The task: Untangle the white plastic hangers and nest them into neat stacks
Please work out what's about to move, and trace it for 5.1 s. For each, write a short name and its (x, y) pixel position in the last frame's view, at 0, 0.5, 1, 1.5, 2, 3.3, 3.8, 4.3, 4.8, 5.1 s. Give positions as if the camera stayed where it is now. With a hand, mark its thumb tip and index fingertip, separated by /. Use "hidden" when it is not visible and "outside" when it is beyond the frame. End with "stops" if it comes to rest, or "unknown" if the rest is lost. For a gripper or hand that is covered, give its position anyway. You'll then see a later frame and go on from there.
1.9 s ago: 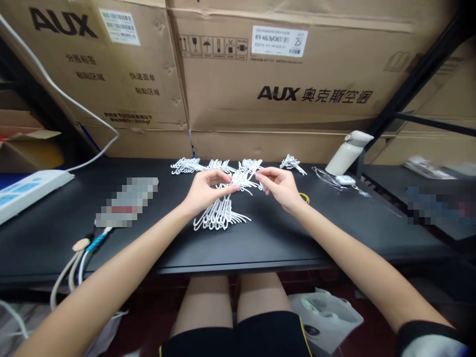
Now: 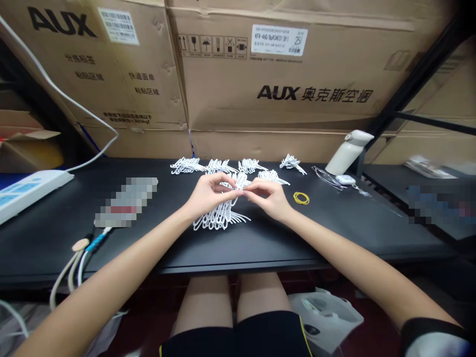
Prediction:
bunch of white plastic hangers: (239, 188) (226, 181) (241, 207) (239, 198) (233, 189) (219, 169) (240, 200) (240, 196) (236, 183) (241, 186)
white plastic hanger: hidden hidden (238, 214) (263, 189) (242, 186) hidden hidden hidden hidden hidden
white plastic hanger: hidden hidden hidden hidden hidden hidden (233, 214) (257, 208) (251, 179) hidden
left hand: (241, 196)/(235, 190) (231, 176)/(226, 178) (244, 206)/(241, 196) (243, 196)/(237, 190) (239, 187)/(231, 181) (219, 164)/(216, 166) (243, 199)/(239, 196) (243, 197)/(237, 194) (238, 186)/(230, 180) (242, 190)/(234, 183)
right hand: (245, 194)/(243, 195) (245, 194)/(248, 199) (244, 219)/(244, 220) (271, 197)/(273, 199) (250, 191)/(252, 193) (258, 178)/(260, 191) (236, 216)/(236, 218) (266, 208)/(267, 210) (260, 186)/(261, 189) (250, 192)/(252, 195)

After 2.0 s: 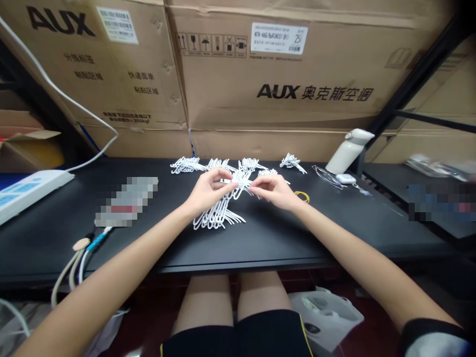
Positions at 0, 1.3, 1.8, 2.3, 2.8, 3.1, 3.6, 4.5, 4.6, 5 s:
bunch of white plastic hangers: (234, 188) (219, 169) (240, 199) (240, 196) (236, 183) (241, 186) (239, 188) (226, 178) (228, 179) (239, 192)
white plastic hanger: hidden hidden (233, 213) (257, 208) (251, 179) hidden hidden hidden hidden hidden
white plastic hanger: hidden hidden hidden hidden hidden hidden hidden hidden (226, 214) (240, 211)
left hand: (239, 186)/(231, 181) (219, 163)/(216, 165) (243, 199)/(239, 196) (243, 196)/(237, 193) (238, 185)/(230, 179) (242, 189)/(234, 183) (242, 192)/(235, 184) (232, 175)/(221, 170) (235, 179)/(224, 174) (243, 196)/(234, 191)
right hand: (250, 190)/(252, 192) (258, 177)/(260, 190) (236, 215)/(237, 217) (266, 208)/(267, 209) (260, 185)/(261, 188) (250, 191)/(252, 194) (246, 195)/(245, 200) (240, 202)/(245, 207) (238, 209)/(241, 211) (250, 212)/(251, 214)

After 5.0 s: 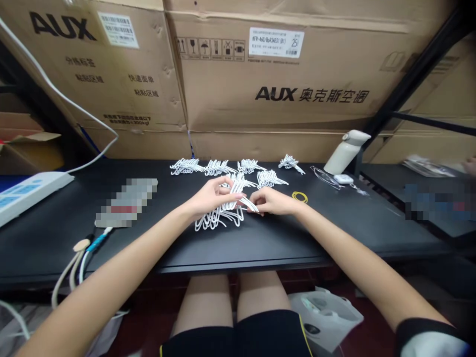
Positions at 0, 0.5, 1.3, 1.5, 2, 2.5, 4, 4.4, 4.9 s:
bunch of white plastic hangers: (238, 192) (235, 186) (237, 186) (237, 185) (236, 188) (232, 186) (228, 183) (233, 186) (236, 189)
white plastic hanger: (239, 211) (257, 174) hidden hidden hidden hidden hidden hidden hidden
white plastic hanger: hidden hidden hidden hidden hidden hidden (257, 176) (244, 185) hidden
left hand: (242, 197)/(233, 192) (240, 189)/(228, 182) (240, 190)/(234, 177) (240, 189)/(235, 177) (241, 192)/(241, 181) (239, 185)/(238, 181) (237, 181)/(236, 180) (239, 186)/(241, 184) (242, 190)/(243, 190)
right hand: (249, 212)/(250, 215) (264, 180)/(264, 182) (250, 195)/(251, 196) (247, 192)/(248, 194) (246, 193)/(248, 195) (249, 186)/(245, 193) (269, 182)/(265, 182) (260, 189)/(257, 190) (248, 197)/(249, 199)

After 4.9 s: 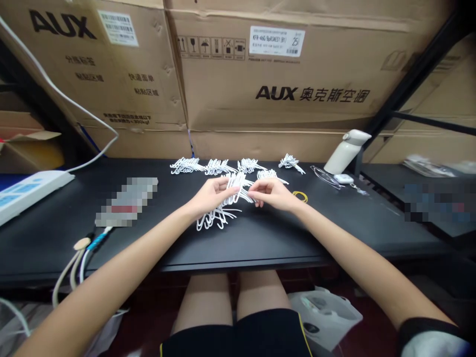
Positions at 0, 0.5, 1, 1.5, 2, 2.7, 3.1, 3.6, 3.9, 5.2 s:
bunch of white plastic hangers: (236, 188) (240, 193) (235, 197) (235, 196) (230, 191) (222, 190) (224, 188) (230, 192) (231, 192) (235, 198)
white plastic hanger: hidden hidden hidden hidden hidden (234, 211) (257, 169) hidden hidden hidden
left hand: (242, 189)/(243, 189) (247, 196)/(247, 195) (248, 200)/(248, 195) (246, 191)/(248, 190) (241, 182)/(240, 184) (228, 171)/(232, 176) (236, 178)/(236, 181) (241, 183)/(240, 184) (240, 183)/(240, 183) (246, 193)/(245, 190)
right hand: (248, 196)/(249, 198) (244, 203)/(245, 211) (239, 205)/(238, 214) (240, 198)/(239, 212) (249, 187)/(246, 202) (248, 211)/(248, 212) (267, 179)/(267, 181) (251, 196)/(252, 197) (248, 192)/(248, 199) (246, 200)/(250, 206)

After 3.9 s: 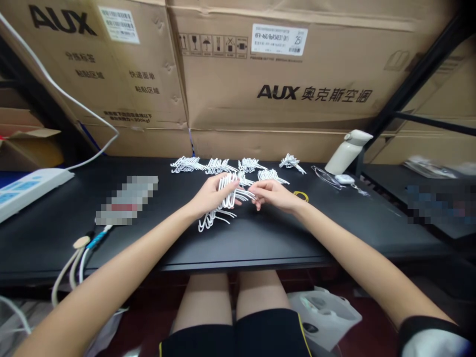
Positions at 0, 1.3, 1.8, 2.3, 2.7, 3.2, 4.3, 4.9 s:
bunch of white plastic hangers: (231, 191) (236, 197) (237, 196) (237, 197) (238, 197) (237, 199) (238, 201) (240, 202)
left hand: (241, 183)/(241, 183) (247, 192)/(246, 190) (245, 187)/(248, 191) (246, 188)/(250, 189) (248, 192)/(252, 185) (247, 192)/(250, 183) (248, 192)/(253, 196) (247, 191)/(249, 195)
right hand: (248, 191)/(249, 198) (247, 200)/(251, 205) (247, 192)/(248, 198) (244, 194)/(247, 185) (246, 192)/(244, 179) (246, 196)/(240, 187) (252, 195)/(248, 193) (253, 197)/(249, 198)

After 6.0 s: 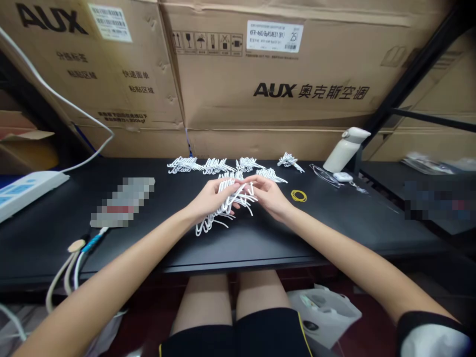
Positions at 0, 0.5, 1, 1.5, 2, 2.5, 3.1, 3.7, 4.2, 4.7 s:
left hand: (243, 186)/(244, 185) (247, 190)/(247, 181) (247, 195)/(246, 190) (244, 190)/(246, 190) (240, 187)/(242, 188) (239, 185)/(241, 187) (239, 185)/(239, 187) (236, 182)/(237, 180) (237, 181)/(235, 179) (239, 184)/(241, 184)
right hand: (244, 186)/(243, 185) (240, 194)/(240, 187) (240, 199)/(239, 193) (242, 201)/(249, 190) (251, 195)/(245, 184) (252, 194)/(247, 184) (248, 198)/(246, 192) (247, 184)/(240, 182) (241, 190)/(240, 192) (241, 196)/(243, 205)

